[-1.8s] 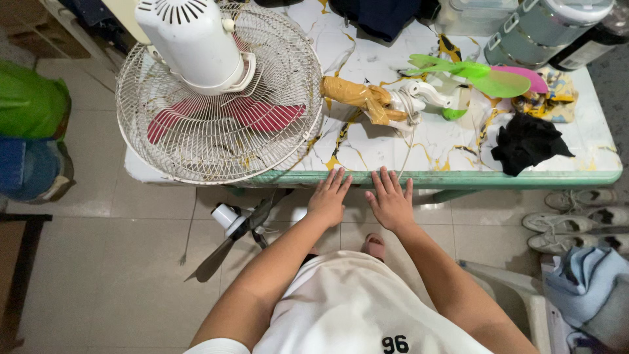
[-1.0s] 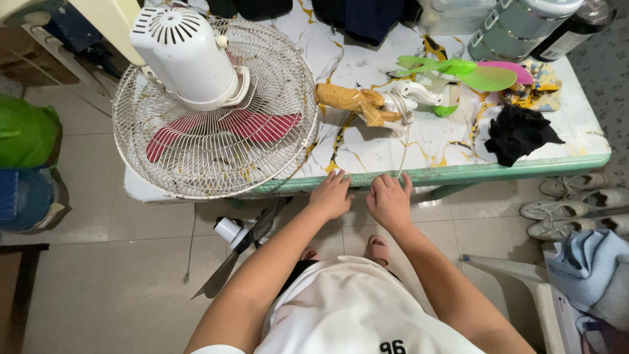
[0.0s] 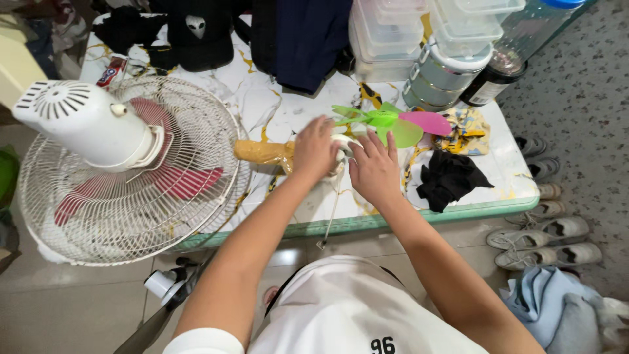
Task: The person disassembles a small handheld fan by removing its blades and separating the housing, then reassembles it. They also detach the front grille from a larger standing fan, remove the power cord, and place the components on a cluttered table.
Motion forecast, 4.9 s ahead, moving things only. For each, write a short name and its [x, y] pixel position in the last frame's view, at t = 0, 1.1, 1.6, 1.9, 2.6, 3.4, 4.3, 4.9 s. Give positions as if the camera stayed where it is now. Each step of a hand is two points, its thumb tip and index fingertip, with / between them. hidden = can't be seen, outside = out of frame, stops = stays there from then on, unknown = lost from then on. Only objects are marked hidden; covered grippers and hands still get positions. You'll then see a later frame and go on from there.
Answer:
small white and green clip fan with taped base: [332, 149] [392, 144] [353, 156] [320, 197] [314, 182] [314, 178] [308, 181] [274, 121]
pink fan blade: [428, 122] [432, 147] [419, 111] [367, 99] [349, 89] [355, 91] [332, 84] [336, 72]
green fan blade: hidden [404, 165] [385, 158] [353, 164] [338, 158] [346, 161] [335, 143] [327, 126]
green fan blade: hidden [420, 105] [371, 79] [304, 78] [290, 75] [299, 66] [281, 69] [295, 62]
green fan blade: hidden [381, 93] [317, 109] [262, 133] [255, 125] [256, 116] [243, 113] [255, 93]
green fan blade: hidden hidden hidden [310, 195] [284, 178] [278, 169] [271, 162] [267, 135]
left hand: [338, 143]/[332, 120] [397, 139]/[383, 126] [365, 151]/[355, 122] [328, 154]/[340, 107] [319, 153]/[317, 100] [314, 145]/[330, 100] [304, 138]/[304, 89] [364, 128]/[360, 126]
right hand: [353, 162]/[351, 144] [393, 175]/[406, 149] [377, 168]/[395, 133] [348, 173]/[350, 135] [320, 154]/[334, 130] [327, 141]/[341, 137] [337, 151]/[352, 114] [384, 138]/[413, 114]

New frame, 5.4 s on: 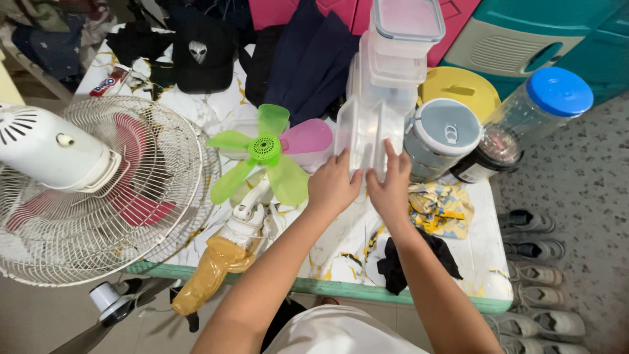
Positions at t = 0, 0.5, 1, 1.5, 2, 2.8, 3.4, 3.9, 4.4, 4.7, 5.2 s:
small white and green clip fan with taped base: [248, 208] [248, 208] [248, 208] [248, 208] [248, 208] [248, 208] [248, 208] [248, 208] [248, 208] [248, 208] [238, 226]
pink fan blade: [307, 137] [307, 137] [307, 137] [307, 137] [307, 137] [307, 137] [307, 137] [307, 137] [307, 137] [307, 137] [314, 163]
green fan blade: [288, 181] [288, 181] [288, 181] [288, 181] [288, 181] [288, 181] [288, 181] [288, 181] [288, 181] [288, 181] [285, 193]
green fan blade: [272, 120] [272, 120] [272, 120] [272, 120] [272, 120] [272, 120] [272, 120] hidden hidden hidden [283, 133]
green fan blade: [231, 182] [231, 182] [231, 182] [231, 182] [231, 182] [231, 182] [231, 182] hidden hidden hidden [249, 206]
clear plastic container: [370, 136] [373, 22] outside outside outside outside outside outside outside outside hidden
clear plastic container: hidden hidden hidden [322, 142] [315, 147] [291, 67] outside outside outside hidden hidden
clear plastic container: [248, 126] [248, 126] [248, 126] [248, 126] [248, 126] [259, 126] outside outside outside hidden hidden
left hand: [359, 173]/[346, 155] [375, 83]/[371, 35] [394, 17]/outside [344, 80]/[342, 62] [281, 109]/[286, 100] [255, 117]/[257, 112] outside outside outside [327, 84]/[327, 76] [282, 176]/[282, 155]
right hand: [370, 171]/[389, 141] [400, 76]/[413, 62] [420, 34]/[421, 30] [366, 104]/[374, 97] [335, 165]/[334, 165] [316, 91]/[313, 74] outside outside outside [353, 102]/[360, 86] [273, 213]/[304, 174]

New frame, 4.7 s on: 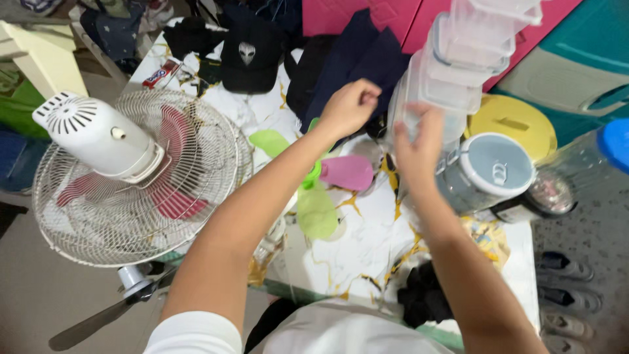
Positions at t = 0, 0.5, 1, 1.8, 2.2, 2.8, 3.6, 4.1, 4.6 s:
small white and green clip fan with taped base: [280, 221] [272, 240] [266, 252] [278, 244] [285, 237] [297, 228] [289, 226] [293, 234] [302, 237]
pink fan blade: [347, 172] [355, 179] [356, 186] [364, 176] [368, 209] [347, 204] [360, 222] [359, 258] [359, 258]
green fan blade: [316, 211] [317, 211] [328, 221] [344, 214] [360, 235] [359, 248] [359, 248] hidden hidden
green fan blade: hidden [316, 151] [310, 164] [319, 159] [352, 166] [374, 181] [353, 164] [358, 182] [351, 215]
green fan blade: [268, 143] [266, 157] [264, 184] [274, 182] [303, 149] [329, 166] [308, 153] [308, 177] [374, 187]
green fan blade: hidden [270, 223] [278, 237] [290, 229] [267, 186] [283, 185] [266, 182] [292, 179] [321, 177]
left hand: [373, 102]/[374, 93] [316, 189]/[318, 167] [317, 217]/[344, 183] [327, 211]/[345, 183] [326, 206]/[350, 187] [334, 209]/[355, 183] [330, 197]/[336, 166] [334, 212]/[358, 184] [339, 214]/[355, 184]
right hand: [400, 125]/[410, 110] [304, 226]/[339, 190] [330, 233]/[345, 205] [341, 227]/[353, 196] [353, 247]/[373, 220] [343, 215]/[368, 192] [351, 230]/[378, 217] [351, 224]/[367, 187] [347, 227]/[365, 204]

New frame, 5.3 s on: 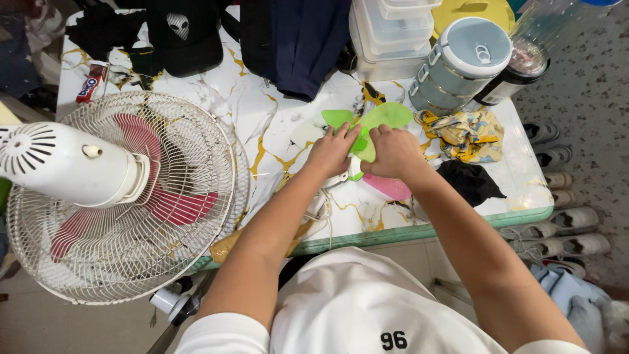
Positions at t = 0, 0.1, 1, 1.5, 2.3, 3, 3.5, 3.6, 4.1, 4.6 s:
green fan blade: [370, 148] [366, 151] [377, 156] [399, 160] [409, 145] [418, 126] [429, 161] [432, 168] [443, 204] [443, 204]
green fan blade: [387, 116] [393, 123] [386, 99] [395, 86] [364, 73] [371, 69] [385, 110] [352, 156] [377, 158] [356, 182]
green fan blade: [337, 118] [342, 122] [330, 109] [328, 78] [288, 88] [290, 76] [312, 83] [322, 89] [316, 92] [333, 74]
left hand: [348, 161]/[360, 126] [348, 162]/[360, 127] [358, 159]/[365, 116] [358, 148]/[372, 112] [357, 83]/[337, 85] [351, 81]/[342, 84] [356, 121]/[351, 124] [338, 154]/[335, 156] [337, 163]/[339, 164] [326, 95]/[322, 112]
right hand: [361, 166]/[377, 142] [357, 168]/[379, 149] [371, 162]/[383, 129] [373, 163]/[385, 131] [371, 153]/[381, 122] [360, 153]/[374, 123] [365, 157]/[377, 128] [369, 153]/[378, 126] [372, 133]/[368, 124] [342, 154]/[349, 154]

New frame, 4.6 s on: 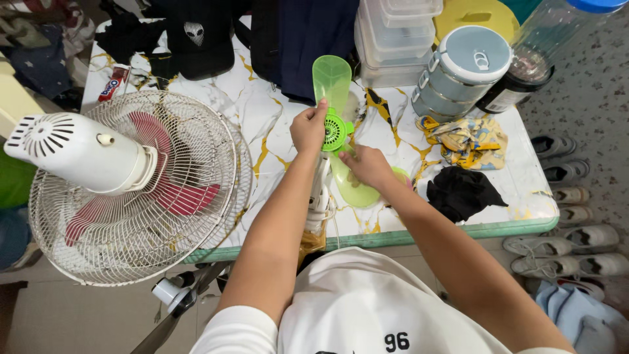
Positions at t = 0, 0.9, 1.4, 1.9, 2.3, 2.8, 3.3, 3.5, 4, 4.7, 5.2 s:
small white and green clip fan with taped base: [320, 187] [321, 181] [324, 188] [321, 183] [308, 181] [313, 183] [311, 188] [317, 173] [327, 173] [354, 163] [353, 168]
green fan blade: [354, 184] [387, 188] [394, 184] [401, 180] [401, 180] hidden hidden hidden hidden hidden hidden
green fan blade: [331, 81] [380, 91] [388, 172] [359, 169] [374, 200] stops
left hand: [325, 100]/[322, 117] [356, 101]/[346, 106] [366, 113]/[362, 108] [357, 121]/[348, 120] [324, 97]/[319, 106] [319, 97]/[319, 109] [323, 152]/[327, 152] [320, 131]/[341, 137] [331, 133]/[347, 140] [352, 142]/[351, 112] [349, 142]/[344, 110]
right hand: [339, 156]/[347, 157] [373, 167]/[381, 157] [355, 147]/[370, 138] [345, 147]/[356, 152] [355, 182]/[356, 180] [348, 167]/[352, 155] [330, 171]/[329, 164] [363, 136]/[358, 137] [372, 123]/[368, 122] [378, 125]/[353, 119] [371, 124]/[354, 121]

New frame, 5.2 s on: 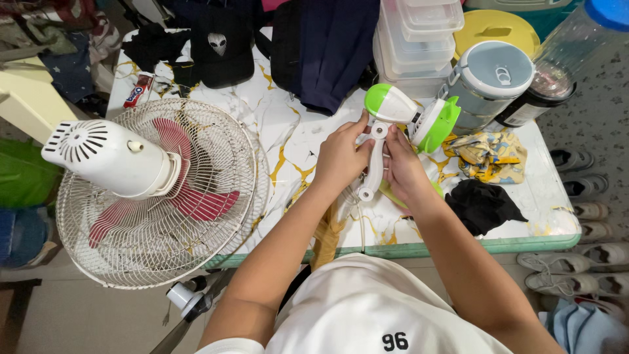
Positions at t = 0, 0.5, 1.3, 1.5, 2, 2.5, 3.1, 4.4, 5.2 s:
small white and green clip fan with taped base: [372, 169] [368, 162] [359, 163] [360, 166] [372, 133] [377, 136] [336, 149] [346, 168] [346, 168]
left hand: [371, 142]/[367, 111] [368, 147]/[359, 106] [359, 108]/[341, 85] [374, 118]/[356, 81] [383, 132]/[371, 81] [406, 136]/[361, 64] [327, 81]/[312, 75] [293, 249]/[297, 245] [212, 293]/[206, 283]
right hand: [393, 125]/[375, 122] [385, 116]/[368, 121] [374, 118]/[360, 121] [373, 130]/[358, 124] [440, 139]/[432, 100] [439, 108]/[399, 108] [337, 165]/[345, 146] [306, 274]/[300, 266] [229, 350]/[227, 337]

